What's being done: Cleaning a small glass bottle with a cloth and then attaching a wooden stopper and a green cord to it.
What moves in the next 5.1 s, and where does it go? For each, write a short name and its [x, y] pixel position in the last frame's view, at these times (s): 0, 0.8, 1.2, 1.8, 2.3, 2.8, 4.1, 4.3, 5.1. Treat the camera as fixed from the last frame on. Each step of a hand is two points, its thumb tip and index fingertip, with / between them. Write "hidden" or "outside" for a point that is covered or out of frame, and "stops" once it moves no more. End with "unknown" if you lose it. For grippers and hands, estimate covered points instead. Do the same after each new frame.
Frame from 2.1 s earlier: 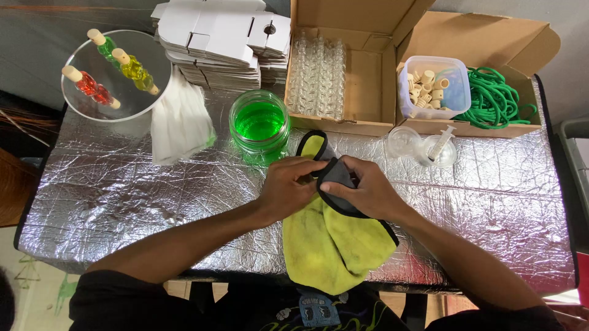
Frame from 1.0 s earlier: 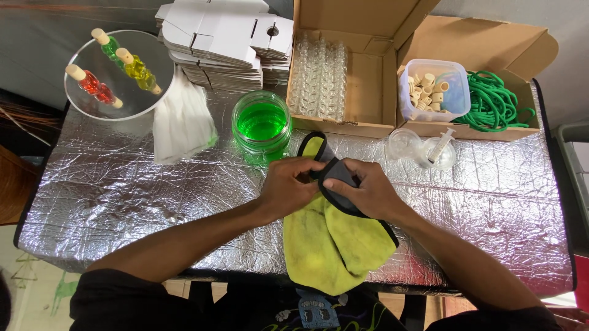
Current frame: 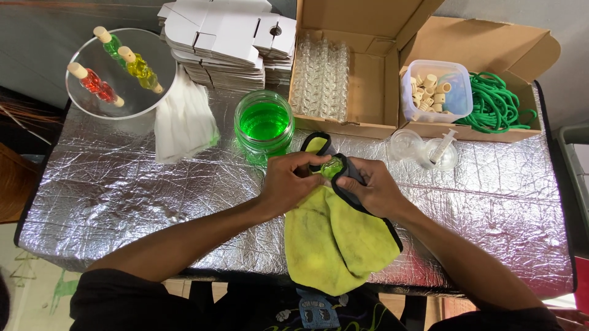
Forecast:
left hand: [331, 180]/[328, 158] [331, 165]/[329, 152] [337, 177]/[332, 162] [332, 180]/[329, 170] [330, 175]/[330, 169] [336, 182]/[332, 171] [326, 161]/[337, 152] [334, 171]/[340, 149] [336, 179]/[341, 160]
right hand: [334, 177]/[341, 185] [343, 164]/[348, 183] [344, 158]/[354, 182] [327, 177]/[346, 183] [329, 182]/[342, 182] [343, 158]/[354, 186] [342, 167]/[334, 168] [348, 161]/[344, 175] [335, 176]/[340, 170]

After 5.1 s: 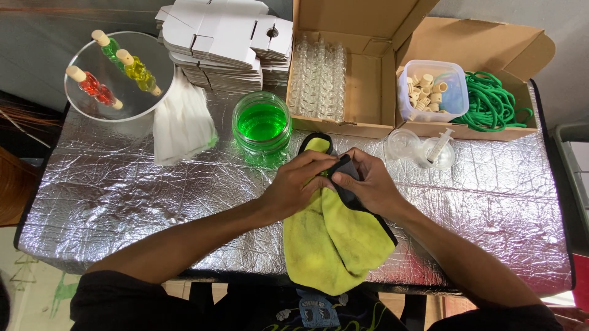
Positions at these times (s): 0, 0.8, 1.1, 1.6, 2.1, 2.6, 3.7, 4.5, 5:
small glass bottle of green liquid: hidden [335, 175] [334, 179] [334, 184] [334, 176] [335, 185] [338, 188] [334, 170] hidden
left hand: [334, 179]/[339, 159] [332, 177]/[339, 158] [329, 179]/[338, 161] [332, 189]/[342, 172] [331, 178]/[337, 159] [336, 190]/[345, 172] [338, 190]/[343, 172] [338, 185]/[341, 154] [333, 181]/[343, 160]
right hand: [333, 175]/[338, 170] [339, 183]/[348, 174] [346, 183]/[352, 180] [342, 186]/[349, 180] [344, 171]/[352, 173] [340, 178]/[354, 181] [346, 176]/[342, 188] [340, 160]/[336, 166] [329, 178]/[332, 169]

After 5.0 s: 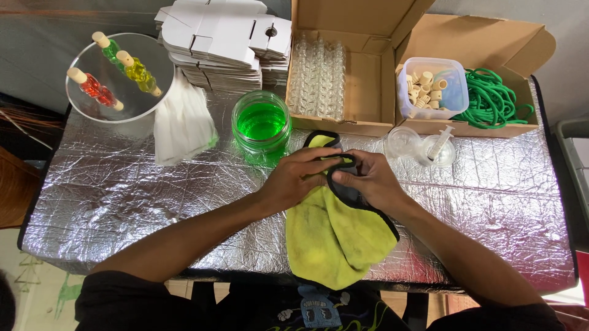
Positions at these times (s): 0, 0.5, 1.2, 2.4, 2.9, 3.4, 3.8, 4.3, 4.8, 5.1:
right hand: [329, 176]/[331, 167] [323, 180]/[332, 175] [326, 182]/[329, 171] [327, 181]/[327, 166] [344, 161]/[344, 182] [330, 176]/[332, 176] [344, 161]/[345, 182] [331, 183]/[331, 175] [326, 179]/[333, 179] [335, 170]/[335, 177]

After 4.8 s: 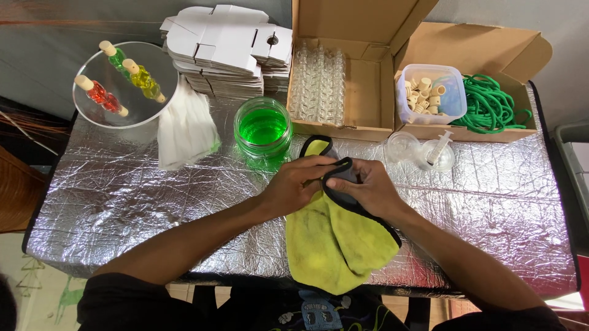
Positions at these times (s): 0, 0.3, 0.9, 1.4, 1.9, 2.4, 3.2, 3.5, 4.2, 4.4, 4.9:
small glass bottle of green liquid: [333, 175] [331, 176] [332, 181] [330, 180] [333, 178] [335, 175] [329, 167] [326, 165] [326, 172] [326, 174] [326, 178]
left hand: [332, 181]/[341, 166] [331, 182]/[339, 163] [334, 183]/[340, 164] [332, 184]/[336, 164] [328, 180]/[335, 163] [329, 183]/[335, 161] [330, 174]/[335, 143] [332, 172]/[328, 152] [329, 185]/[336, 175] [325, 183]/[335, 177] [334, 185]/[332, 171]
right hand: [326, 183]/[333, 183] [335, 173]/[335, 181] [341, 163]/[343, 186] [339, 168]/[340, 183] [329, 184]/[333, 182] [346, 155]/[346, 182] [340, 167]/[342, 178] [344, 167]/[352, 185] [329, 183]/[329, 184] [326, 185]/[327, 184] [340, 180]/[340, 188]

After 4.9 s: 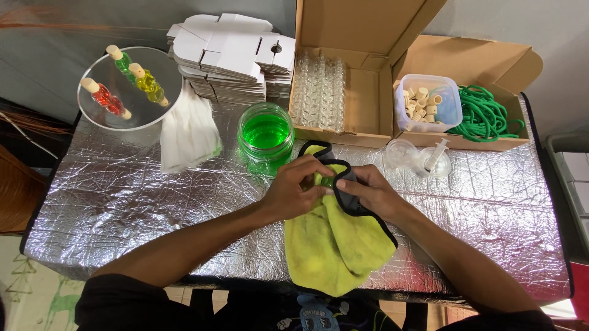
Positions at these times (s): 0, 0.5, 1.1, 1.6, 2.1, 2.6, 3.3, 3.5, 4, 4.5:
left hand: [334, 189]/[333, 175] [326, 187]/[334, 181] [322, 188]/[332, 185] [329, 190]/[331, 183] [323, 192]/[338, 183] [333, 195]/[332, 186] [334, 193]/[334, 183] [333, 194]/[333, 184] [334, 186]/[333, 175] [336, 188]/[339, 175]
right hand: [340, 184]/[340, 193] [327, 189]/[326, 183] [323, 192]/[326, 183] [339, 189]/[330, 186] [325, 192]/[326, 189] [336, 192]/[331, 188] [336, 192]/[328, 187] [334, 192]/[326, 183] [342, 186]/[333, 182] [341, 193]/[333, 183]

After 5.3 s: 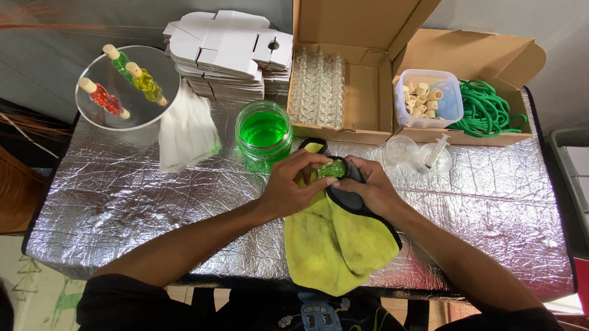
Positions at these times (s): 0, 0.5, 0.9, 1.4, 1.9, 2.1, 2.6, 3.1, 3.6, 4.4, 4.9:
left hand: [332, 178]/[330, 160] [330, 175]/[326, 156] [324, 170]/[327, 159] [329, 174]/[331, 155] [327, 172]/[334, 156] [334, 180]/[332, 151] [329, 177]/[323, 150] [331, 180]/[331, 160] [334, 191]/[326, 163] [333, 197]/[334, 161] [326, 190]/[333, 159]
right hand: [332, 184]/[334, 177] [335, 175]/[338, 184] [341, 171]/[343, 189] [346, 165]/[350, 189] [346, 163]/[349, 190] [349, 161]/[352, 187] [345, 163]/[349, 189] [351, 159]/[352, 184] [335, 173]/[343, 179] [338, 168]/[355, 192] [326, 184]/[340, 186]

